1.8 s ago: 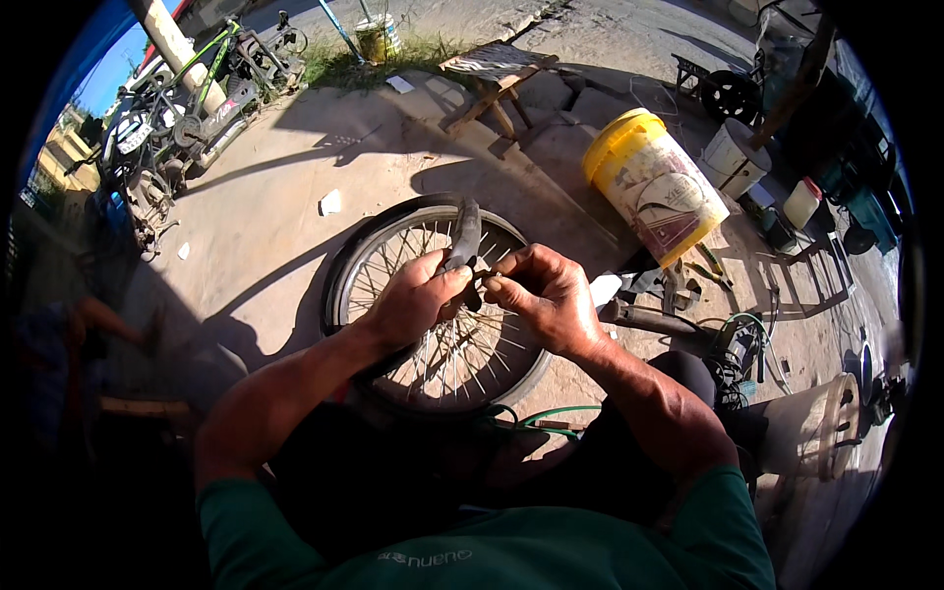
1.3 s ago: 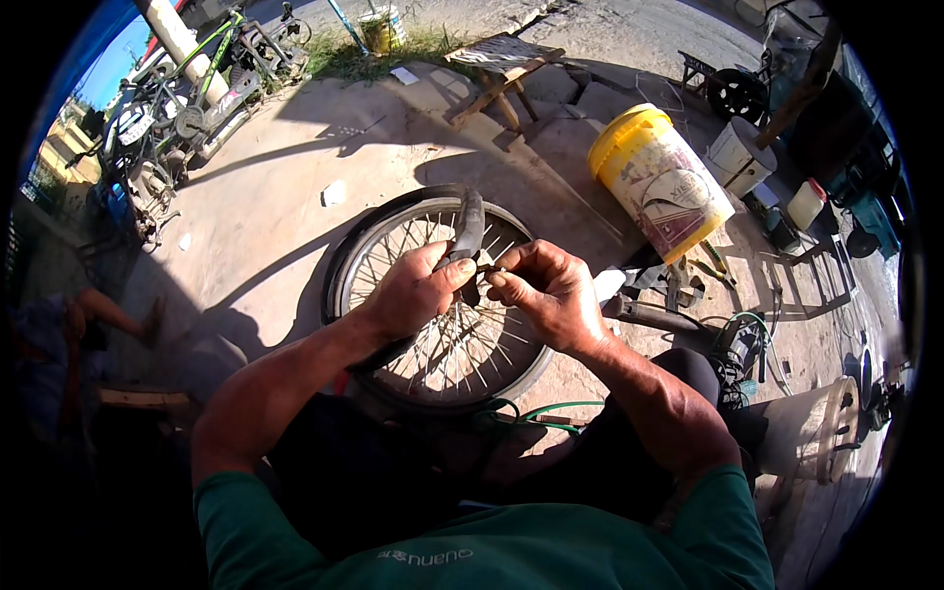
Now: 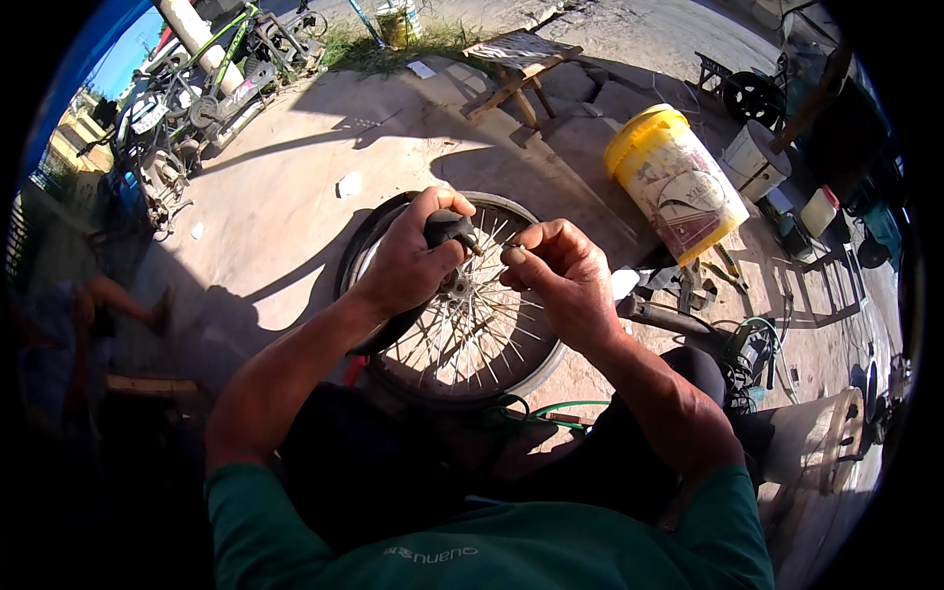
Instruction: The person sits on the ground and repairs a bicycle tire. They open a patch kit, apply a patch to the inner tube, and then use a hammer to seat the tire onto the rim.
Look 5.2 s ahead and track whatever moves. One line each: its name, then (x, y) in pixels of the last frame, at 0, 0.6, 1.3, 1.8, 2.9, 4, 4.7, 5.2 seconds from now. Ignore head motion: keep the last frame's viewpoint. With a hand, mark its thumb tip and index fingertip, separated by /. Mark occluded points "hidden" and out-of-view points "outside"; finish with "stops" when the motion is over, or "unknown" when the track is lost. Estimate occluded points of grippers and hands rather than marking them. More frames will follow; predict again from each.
black rubber inner tube: (445, 227) (452, 230) (457, 238) (459, 239) (384, 256) (326, 291) (339, 268) (304, 276)
left hand: (457, 246)/(464, 217) (461, 252)/(479, 234) (460, 250)/(472, 232) (461, 253)/(472, 231) (361, 326)/(350, 324) (310, 339)/(307, 342) (347, 333)/(331, 336) (294, 344)/(288, 350)
right hand: (511, 255)/(518, 251) (496, 276)/(503, 261) (490, 279)/(499, 268) (489, 280)/(498, 270) (607, 379)/(609, 378) (580, 354)/(581, 357) (587, 344)/(583, 348) (583, 337)/(580, 342)

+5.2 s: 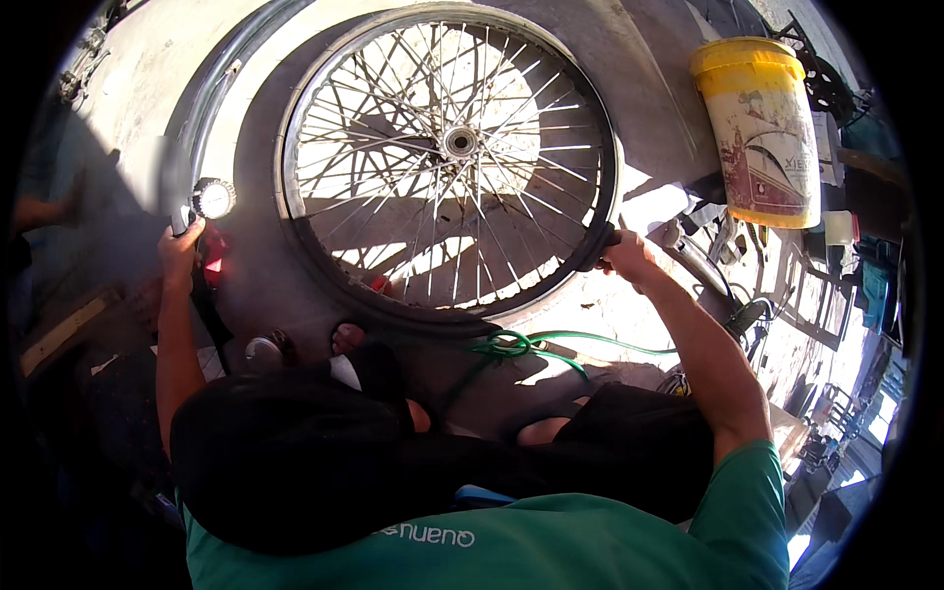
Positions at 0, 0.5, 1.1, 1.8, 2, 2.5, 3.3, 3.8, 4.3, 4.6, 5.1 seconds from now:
black rubber inner tube: (192, 133) (244, 174) (258, 209) (257, 204) (255, 202) (229, 252) stops
spoked bicycle wheel with black tire: (454, 150) (460, 146) (472, 152) (469, 149) (468, 149) (462, 138) (582, 16) outside outside outside (338, 111)
left hand: (202, 217)/(197, 225) (285, 228)/(284, 235) (295, 264)/(299, 274) (311, 267)/(311, 271) (309, 258)/(312, 264) (323, 268)/(297, 230) unknown
right hand: (602, 249)/(596, 253) (619, 223)/(612, 224) (619, 211)/(615, 228) (622, 202)/(615, 219) (619, 204)/(610, 220) (623, 191)/(615, 213) (854, 139)/(839, 172) unknown

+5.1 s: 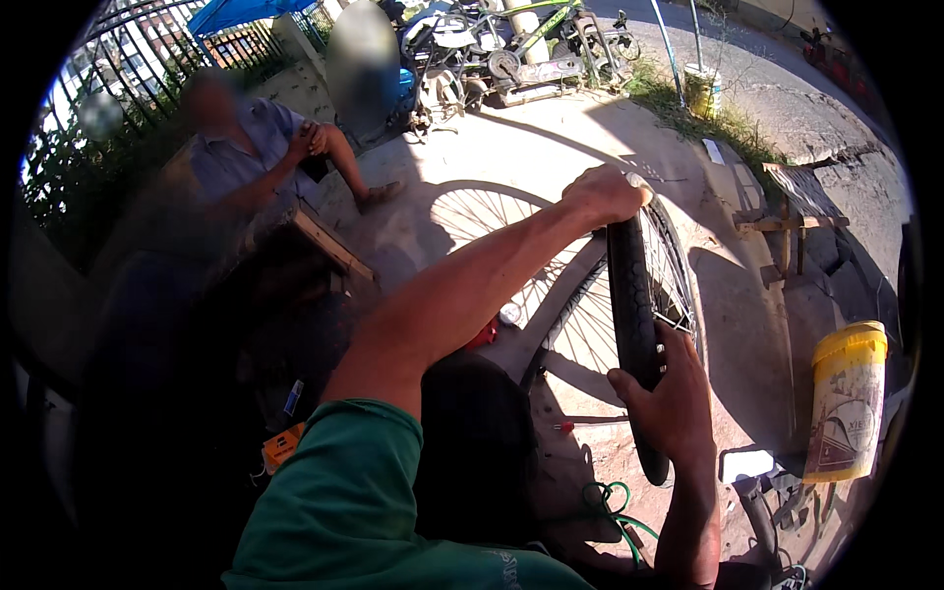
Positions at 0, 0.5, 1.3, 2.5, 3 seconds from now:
spoked bicycle wheel with black tire: (652, 317) (657, 318) (835, 277) (777, 340) (802, 332)
left hand: (642, 193)/(612, 202) (671, 214)/(641, 201) (620, 207)/(629, 205) (639, 384)/(654, 395) (662, 399)/(680, 413)
right hand: (619, 378)/(656, 333) (519, 403)/(529, 378) (857, 348)/(848, 309) (677, 418)/(670, 415) (692, 403)/(698, 408)

